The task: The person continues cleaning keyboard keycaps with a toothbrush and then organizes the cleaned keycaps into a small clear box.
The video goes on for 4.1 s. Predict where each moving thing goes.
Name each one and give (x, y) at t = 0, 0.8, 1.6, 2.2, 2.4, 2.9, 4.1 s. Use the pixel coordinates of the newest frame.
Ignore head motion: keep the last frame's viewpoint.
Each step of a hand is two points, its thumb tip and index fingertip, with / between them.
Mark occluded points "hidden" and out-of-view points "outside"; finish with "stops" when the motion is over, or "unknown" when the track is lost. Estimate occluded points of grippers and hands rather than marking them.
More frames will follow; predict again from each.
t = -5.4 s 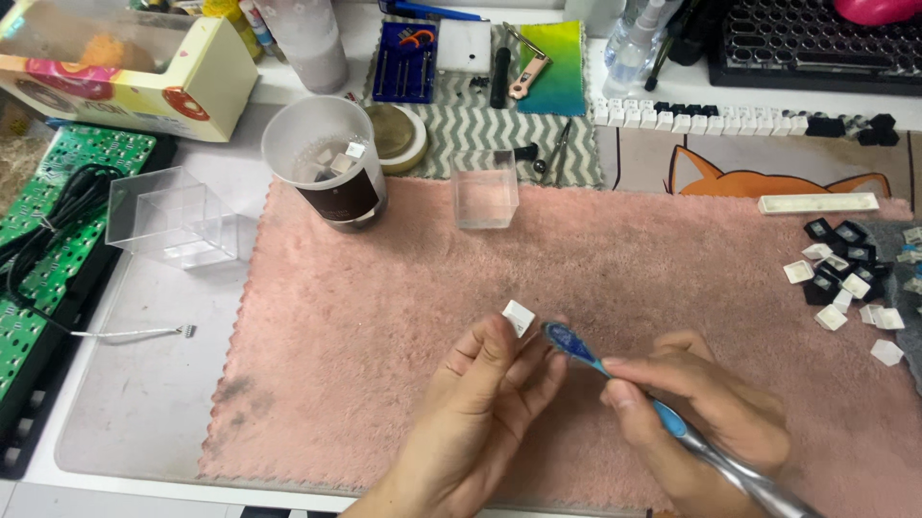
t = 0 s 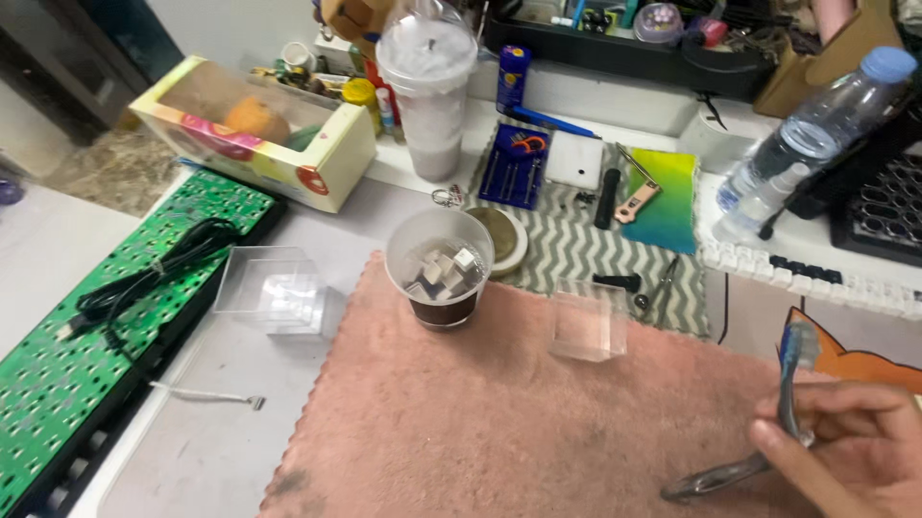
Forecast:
blue and grey toothbrush: (778, 439) (747, 458) (572, 451) (534, 494) (568, 442) (557, 455) (557, 480)
round translucent plastic cup with dark label: (439, 266) (447, 287) (557, 447) (546, 461) (558, 469) stops
right hand: (754, 436)/(803, 395) (728, 470)/(738, 430) (571, 469)/(558, 439) (537, 507)/(520, 470) (546, 482)/(552, 428) (546, 482)/(545, 432) (546, 506)/(538, 461)

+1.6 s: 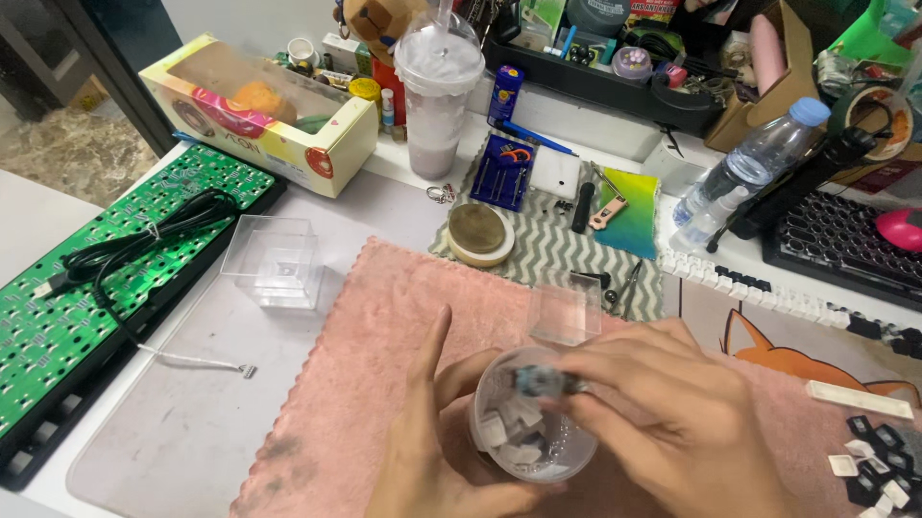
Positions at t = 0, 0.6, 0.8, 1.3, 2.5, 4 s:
blue and grey toothbrush: (565, 383) (531, 419) (560, 379) (550, 388) (551, 407) (668, 392)
round translucent plastic cup with dark label: (533, 414) (522, 430) (532, 438) (531, 439) (531, 438) (517, 439)
left hand: (560, 490)/(447, 310) (548, 468)/(502, 360) (549, 467)/(504, 356) (536, 481)/(500, 362) (543, 484)/(503, 363) (520, 438)/(478, 364)
right hand: (563, 399)/(553, 372) (533, 431)/(520, 400) (540, 414)/(546, 367) (540, 412)/(541, 369) (541, 429)/(535, 392) (657, 408)/(650, 357)

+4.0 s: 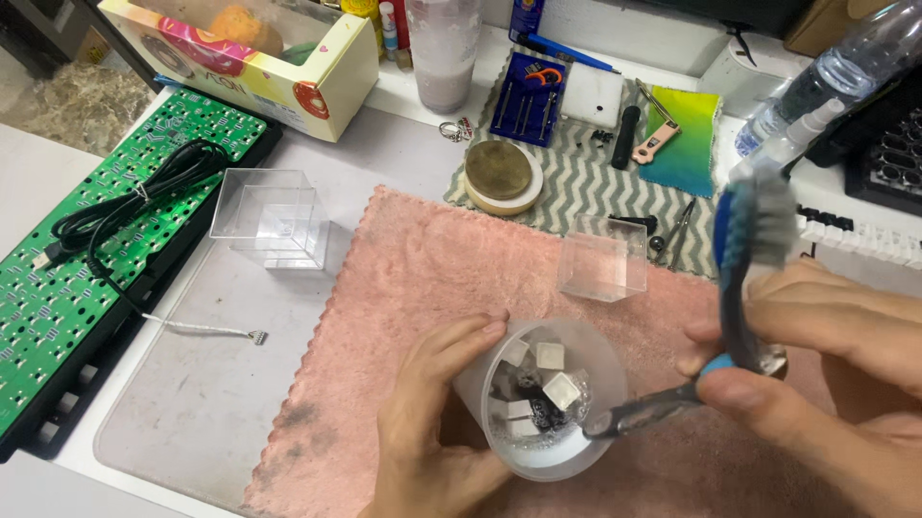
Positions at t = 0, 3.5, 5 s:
blue and grey toothbrush: (732, 367) (831, 307) (705, 381)
round translucent plastic cup with dark label: (545, 399) (571, 437) (558, 392)
left hand: (546, 416)/(496, 334) (565, 475)/(514, 358) (571, 446)/(520, 330)
right hand: (715, 385)/(710, 325) (791, 317)/(784, 297) (713, 398)/(703, 389)

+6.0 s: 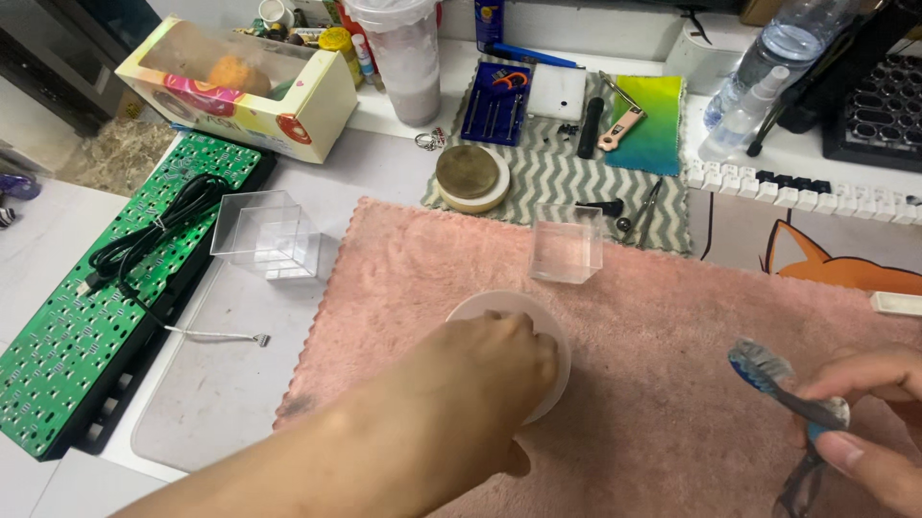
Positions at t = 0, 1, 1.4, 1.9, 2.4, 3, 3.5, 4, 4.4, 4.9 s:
blue and grey toothbrush: (824, 417) (790, 416) (775, 411) (769, 403) (767, 396) (764, 402) (767, 395) (762, 394) (770, 400) (770, 412)
handful of white and black keycaps: hidden hidden hidden hidden hidden hidden (531, 379) (569, 133) (594, 202) (592, 214)
left hand: (512, 479)/(520, 384) (528, 435)/(520, 406) (593, 414)/(520, 399) (584, 297)/(518, 365) (565, 227)/(506, 340) (575, 215)/(530, 362) (583, 215)/(539, 349) (607, 30)/(569, 105) (649, 110)/(610, 200) (644, 128)/(607, 216)
right hand: (820, 437)/(802, 394) (785, 436)/(767, 406) (773, 425)/(755, 402) (761, 418)/(746, 402) (764, 416)/(748, 392) (760, 413)/(751, 392) (761, 405)/(746, 386) (759, 408)/(747, 387) (761, 413)/(747, 389) (759, 425)/(748, 395)

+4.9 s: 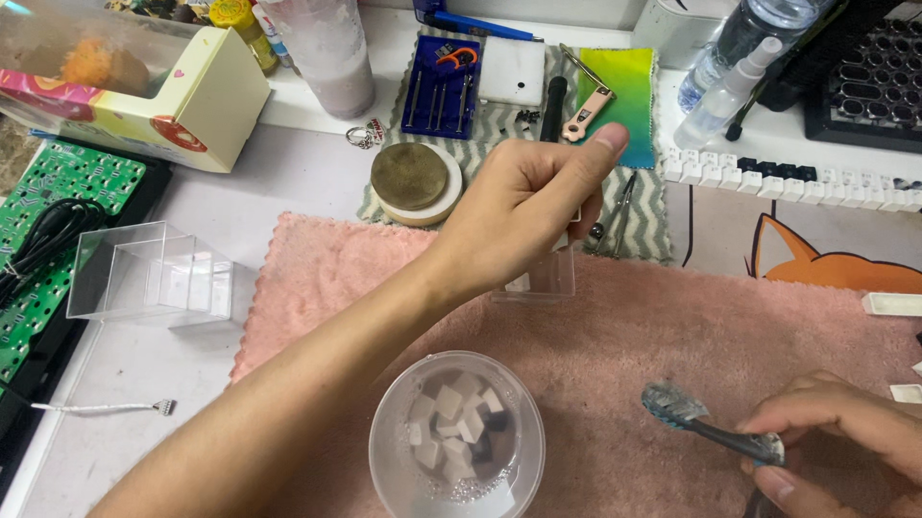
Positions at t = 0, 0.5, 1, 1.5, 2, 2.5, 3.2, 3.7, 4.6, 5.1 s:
blue and grey toothbrush: (764, 449) (759, 445) (761, 446) (761, 441) (763, 438) (759, 440) (758, 436) (755, 419) (754, 431) (755, 431)
handful of white and black keycaps: (556, 240) (537, 269) (537, 271) (539, 279) (539, 279) (537, 280) (532, 281) (539, 271) (540, 296) (540, 296)
left hand: (618, 135)/(574, 243) (611, 143)/(574, 257) (606, 143)/(583, 238) (591, 151)/(611, 264) (530, 276)/(553, 257) (528, 316)/(541, 269) (532, 310)/(533, 280) (510, 304)/(504, 287) outside/(472, 462) outside/(501, 410)
right hand: (752, 463)/(738, 428) (752, 458)/(734, 428) (755, 459)/(738, 426) (750, 453)/(736, 424) (755, 451)/(740, 424) (755, 454)/(743, 428) (754, 454)/(738, 426) (752, 433)/(736, 408) (750, 444)/(741, 418) (755, 457)/(740, 424)

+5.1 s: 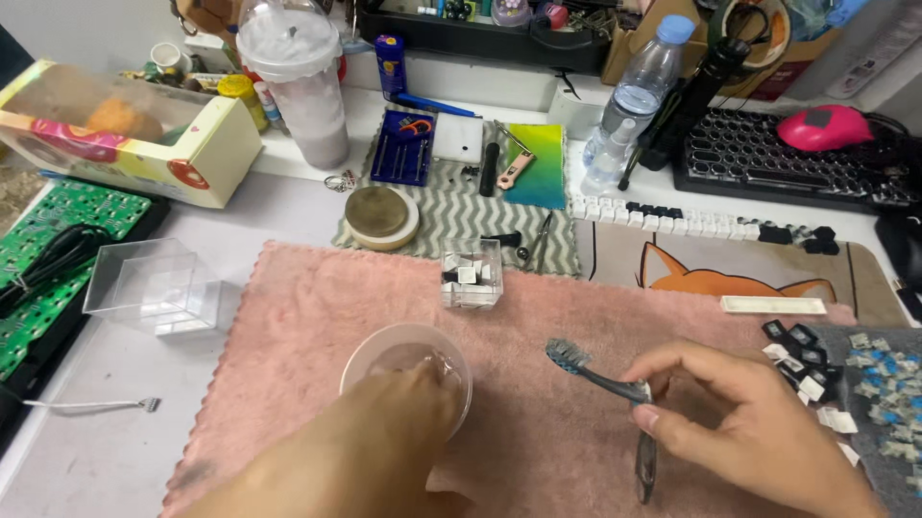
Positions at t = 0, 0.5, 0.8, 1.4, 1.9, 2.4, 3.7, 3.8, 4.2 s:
handful of mostly white keycaps: hidden hidden hidden hidden (395, 333) hidden (478, 243) (480, 249) (472, 266)
left hand: (463, 508)/(449, 403) (466, 477)/(435, 417) (508, 485)/(429, 426) (476, 320)/(429, 371) (444, 263)/(424, 376) (470, 279)/(456, 367) (510, 160)/(488, 236) (511, 174)/(490, 247) (500, 178)/(494, 253)

